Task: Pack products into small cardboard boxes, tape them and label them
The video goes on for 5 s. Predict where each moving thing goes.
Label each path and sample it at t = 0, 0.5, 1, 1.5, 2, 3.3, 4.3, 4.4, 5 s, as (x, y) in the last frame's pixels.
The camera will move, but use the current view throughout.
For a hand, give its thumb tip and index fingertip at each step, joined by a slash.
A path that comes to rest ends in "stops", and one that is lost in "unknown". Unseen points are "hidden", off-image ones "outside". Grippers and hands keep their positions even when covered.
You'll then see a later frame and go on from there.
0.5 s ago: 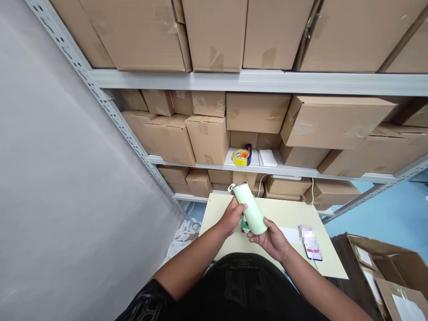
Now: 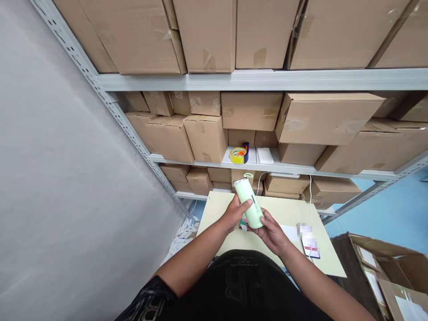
mint green bottle: (249, 202) (252, 202) (256, 207) (283, 225) (301, 233) (253, 212) hidden hidden hidden
small green and white product box: (243, 224) (243, 224) (243, 224) (247, 210) (245, 211) (254, 214) stops
left hand: (251, 201)/(249, 194) (259, 204)/(251, 196) (261, 218)/(255, 198) (245, 198)/(243, 202) (250, 190)/(247, 192) (245, 213)/(246, 216) (251, 215)/(254, 212) stops
right hand: (260, 216)/(255, 211) (258, 221)/(260, 209) (258, 197)/(262, 185) (285, 214)/(293, 210) (306, 227)/(313, 222) (252, 219)/(254, 207) (255, 218)/(258, 208) stops

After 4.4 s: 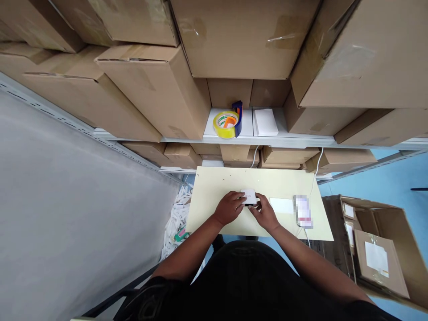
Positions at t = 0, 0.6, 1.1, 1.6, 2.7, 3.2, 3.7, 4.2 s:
small green and white product box: (249, 198) (246, 198) (246, 196) (247, 198) (207, 173) stops
tape dispenser with yellow tape roll: (228, 122) (228, 122) (228, 122) (228, 122) (228, 122) (228, 122) (227, 123) (258, 177)
left hand: (243, 205)/(248, 200) (241, 206)/(245, 201) (239, 204)/(243, 200) (243, 209)/(245, 200) (201, 184)/(201, 172) (199, 198)/(201, 190) (210, 217)/(213, 212) (202, 214)/(206, 211)
right hand: (250, 206)/(253, 194) (251, 206)/(253, 197) (252, 204)/(252, 197) (253, 203)/(253, 198) (207, 184)/(209, 176) (220, 191)/(222, 189) (225, 120)/(235, 120) (260, 183)/(262, 177)

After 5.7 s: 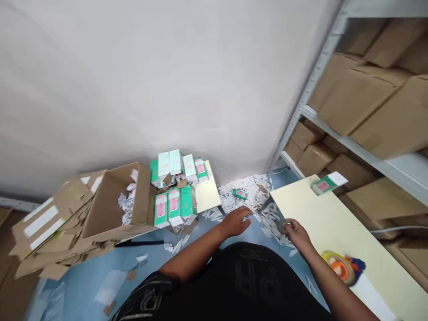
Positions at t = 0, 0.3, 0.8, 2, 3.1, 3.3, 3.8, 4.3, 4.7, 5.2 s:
cardboard shipping box with white labels: (50, 218) (50, 218) (50, 218) (42, 223) (43, 215) (80, 205) (181, 191) (263, 189) (308, 184) (313, 200)
left hand: (250, 222)/(254, 216) (204, 218)/(208, 210) (169, 209)/(171, 202) (16, 257)/(12, 259) outside (24, 236)/(36, 221) (144, 199)/(147, 187) (237, 181)/(241, 172) (278, 166)/(282, 166) (299, 183)/(302, 178)
right hand: (277, 221)/(277, 220) (235, 210)/(237, 208) (202, 203)/(205, 203) (70, 208)/(79, 202) (70, 198)/(82, 191) (107, 194)/(115, 187) (210, 193)/(214, 188) (294, 205)/(294, 204) (327, 218)/(327, 218) (331, 221)/(331, 219)

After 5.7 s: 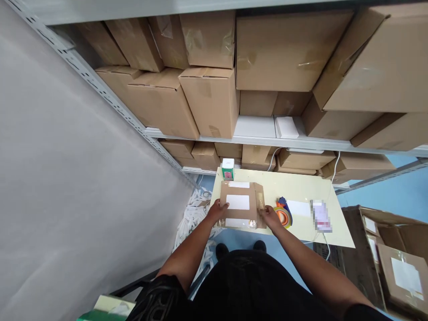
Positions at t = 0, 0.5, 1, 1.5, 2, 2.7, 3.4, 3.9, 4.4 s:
tape dispenser with yellow tape roll: (283, 213) (283, 213) (283, 213) (283, 213) (283, 213) (283, 213) (281, 213) (275, 204) (242, 207)
cardboard shipping box with white labels: (241, 204) (245, 209) (246, 202) (248, 208) (250, 217) (250, 216) (252, 215) (250, 219) (238, 223)
left hand: (228, 204)/(222, 202) (226, 214)/(227, 207) (226, 209)/(221, 196) (232, 216)/(228, 194) (236, 229)/(237, 213) (237, 213)/(234, 195) (242, 215)/(246, 211) (240, 200)/(241, 208) (233, 202)/(238, 204)
right hand: (260, 209)/(262, 207) (265, 205)/(268, 199) (278, 198)/(280, 200) (269, 205)/(268, 196) (265, 211)/(271, 200) (265, 221)/(272, 205) (284, 215)/(288, 213) (282, 208)/(279, 192) (252, 215)/(245, 199)

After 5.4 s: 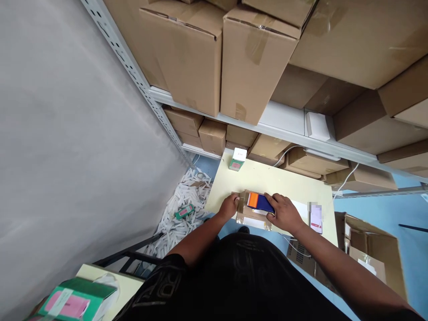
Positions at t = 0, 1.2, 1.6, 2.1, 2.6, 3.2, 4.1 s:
tape dispenser with yellow tape roll: (260, 202) (273, 202) (314, 216) (296, 231) (283, 222) (285, 217) (285, 217)
cardboard shipping box with white labels: (253, 214) (259, 209) (264, 208) (264, 207) (262, 206) (258, 207) (255, 200)
left hand: (238, 197)/(240, 199) (250, 215)/(256, 191) (250, 215)/(256, 191) (251, 215)/(257, 191) (248, 197)/(245, 182) (243, 197)/(243, 193) (237, 186)/(238, 189)
right hand: (269, 212)/(264, 194) (285, 215)/(279, 197) (325, 225)/(318, 208) (294, 224)/(290, 219) (288, 221)/(286, 217) (284, 206)/(274, 207) (283, 197)/(272, 201)

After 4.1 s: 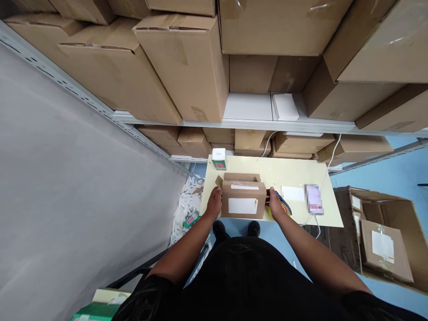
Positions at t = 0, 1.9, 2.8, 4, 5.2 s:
cardboard shipping box with white labels: (243, 197) (245, 214) outside outside outside
left hand: (220, 188)/(224, 189) (227, 221)/(223, 214) outside outside outside
right hand: (270, 188)/(262, 193) (261, 206)/(261, 214) outside outside outside

